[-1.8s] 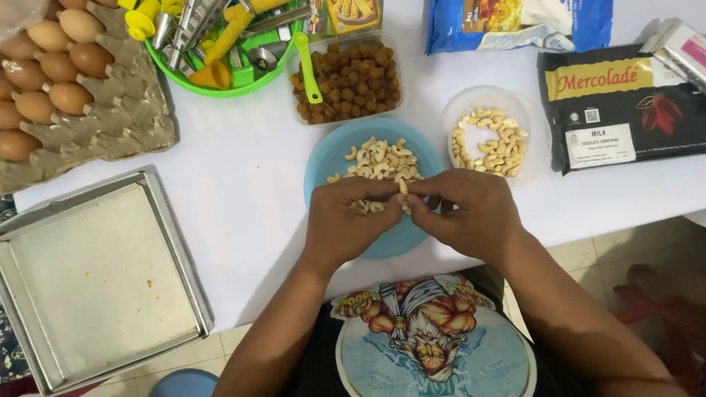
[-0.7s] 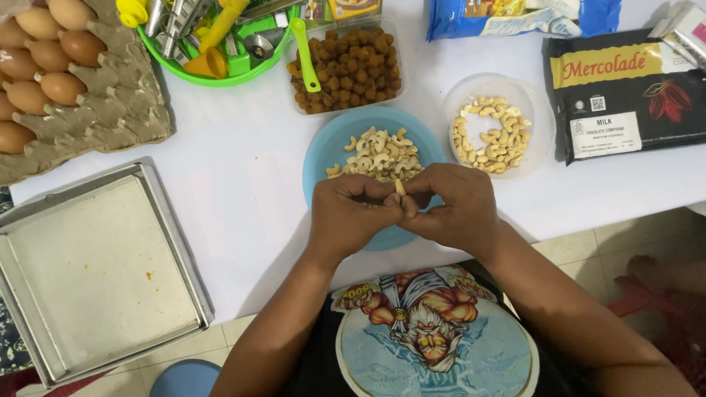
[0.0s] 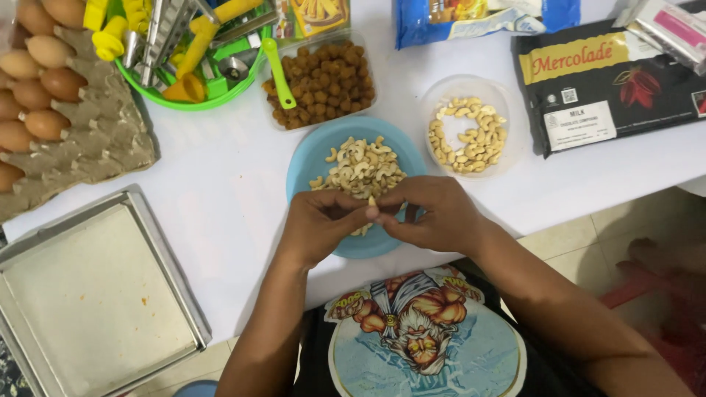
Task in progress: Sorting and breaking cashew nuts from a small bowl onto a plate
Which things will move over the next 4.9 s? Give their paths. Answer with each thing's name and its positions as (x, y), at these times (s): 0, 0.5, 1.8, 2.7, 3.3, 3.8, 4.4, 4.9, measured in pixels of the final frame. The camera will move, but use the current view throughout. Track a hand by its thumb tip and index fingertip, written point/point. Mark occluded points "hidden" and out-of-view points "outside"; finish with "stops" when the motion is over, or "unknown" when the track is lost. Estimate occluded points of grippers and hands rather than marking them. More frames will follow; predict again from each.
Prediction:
cashew nut: hidden hidden hidden (473, 115) (456, 148) (444, 159) (389, 183) (384, 185)
left hand: (378, 213)/(368, 207) (382, 216)/(373, 215) (375, 208)/(363, 178) (369, 192)/(378, 161) (361, 205)/(364, 185) (378, 215)/(392, 201) (389, 196)/(388, 183) (381, 192)/(380, 182)
right hand: (378, 214)/(376, 203) (381, 217)/(379, 212) (510, 129)/(501, 118) (482, 128)/(484, 112) (453, 157)/(463, 144) (449, 167)/(440, 151) (402, 189)/(404, 171) (393, 189)/(391, 185)

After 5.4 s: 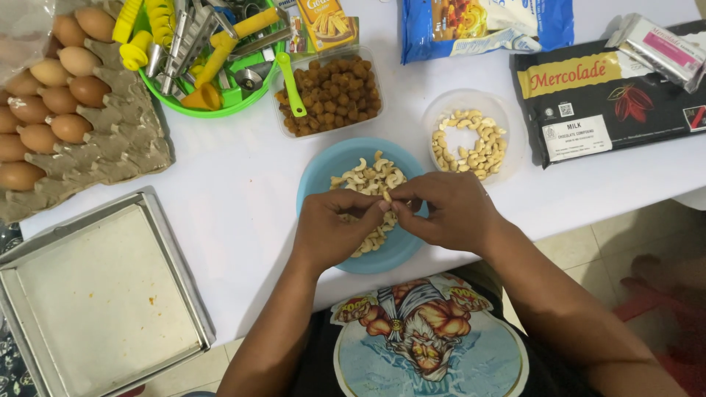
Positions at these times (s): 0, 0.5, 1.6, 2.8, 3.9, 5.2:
cashew nut: (386, 196) (384, 215) (387, 225) (387, 216) hidden hidden
left hand: (384, 202)/(384, 199) (387, 222)/(382, 219) (386, 236)/(378, 233) (383, 227)/(377, 222) (342, 217)/(336, 217) (376, 223)/(382, 188)
right hand: (396, 201)/(392, 197) (393, 217)/(386, 213) (395, 234)/(393, 229) (392, 222)/(396, 219) (419, 193)/(410, 186) (488, 144)/(480, 139)

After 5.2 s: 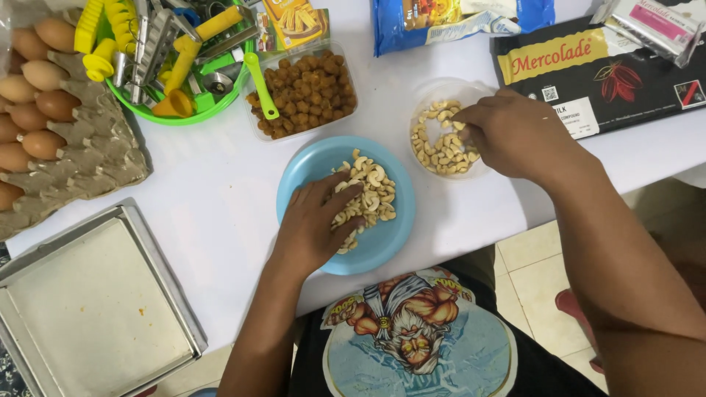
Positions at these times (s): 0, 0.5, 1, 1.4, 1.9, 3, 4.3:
cashew nut: hidden (444, 134) (444, 131) (453, 131) (454, 134) (450, 140) (378, 191)
left hand: (360, 220)/(364, 185) (362, 210)/(360, 195) (368, 220)/(371, 184) (326, 210)/(356, 178) (344, 229)/(342, 184) (343, 195)/(349, 181) (375, 198)/(372, 184)
right hand: (471, 133)/(464, 128) (453, 135)/(444, 129) (453, 142)/(449, 128) (460, 142)/(459, 129) (459, 146)/(460, 133) (456, 151)/(457, 141) (388, 189)/(386, 178)

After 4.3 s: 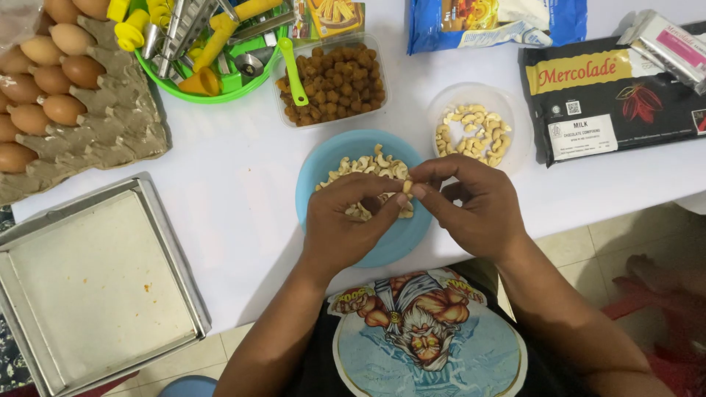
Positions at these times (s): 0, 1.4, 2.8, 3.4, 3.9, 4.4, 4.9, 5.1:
cashew nut: (407, 187) (387, 206) (386, 204) (385, 204) (388, 202) (387, 191) (380, 190) (379, 191)
left hand: (405, 195)/(404, 180) (384, 211)/(381, 203) (389, 212)/(382, 200) (386, 211)/(381, 199) (383, 211)/(383, 202) (381, 202)/(381, 190) (364, 196)/(364, 188) (352, 189)/(356, 180)
right hand: (416, 187)/(415, 176) (395, 209)/(386, 198) (395, 204)/(389, 197) (389, 208)/(392, 200) (390, 205)/(393, 199) (393, 194)/(391, 188) (397, 190)/(391, 186) (394, 191)/(385, 185)

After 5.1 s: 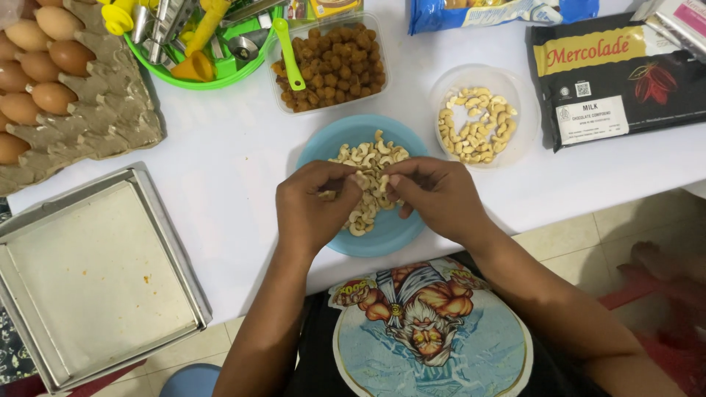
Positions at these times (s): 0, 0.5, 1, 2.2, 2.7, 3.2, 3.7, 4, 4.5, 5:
cashew nut: hidden hidden hidden (462, 138) (403, 207) (386, 184) (392, 186) (396, 188) (387, 196) (384, 196)
left hand: (350, 179)/(354, 169) (318, 306)/(331, 304) outside (339, 332)/(340, 316) (397, 222)/(393, 210) (382, 189)/(377, 177) (389, 193)/(384, 185) (398, 195)/(390, 186) (388, 204)/(382, 194) (386, 206)/(380, 198)
right hand: (394, 181)/(384, 174) (517, 121)/(508, 110) (509, 132)/(494, 130) (466, 152)/(461, 137) (408, 213)/(402, 188) (395, 189)/(393, 182) (400, 187)/(392, 180) (404, 190)/(398, 182) (389, 202)/(390, 194) (387, 196)/(385, 191)

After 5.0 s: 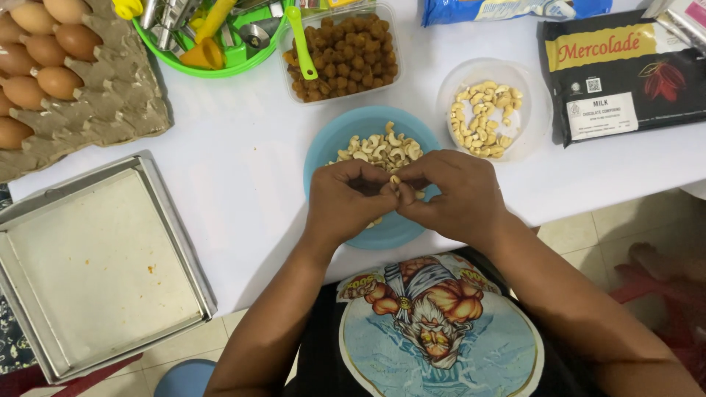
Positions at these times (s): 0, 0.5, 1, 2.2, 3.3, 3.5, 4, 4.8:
cashew nut: hidden hidden hidden hidden (432, 179) (429, 177) (408, 182) (396, 181)
left hand: (396, 192)/(390, 184) (394, 203)/(394, 192) (349, 170)/(354, 168) (381, 176)/(380, 165) (430, 187)/(429, 162) (423, 185)/(430, 174) (411, 193)/(408, 191) (398, 189)/(390, 191)
right hand: (399, 180)/(398, 174) (415, 191)/(405, 180) (423, 165)/(400, 142) (504, 131)/(506, 131) (448, 195)/(451, 179) (441, 190)/(443, 176) (421, 188)/(418, 185) (400, 186)/(405, 182)

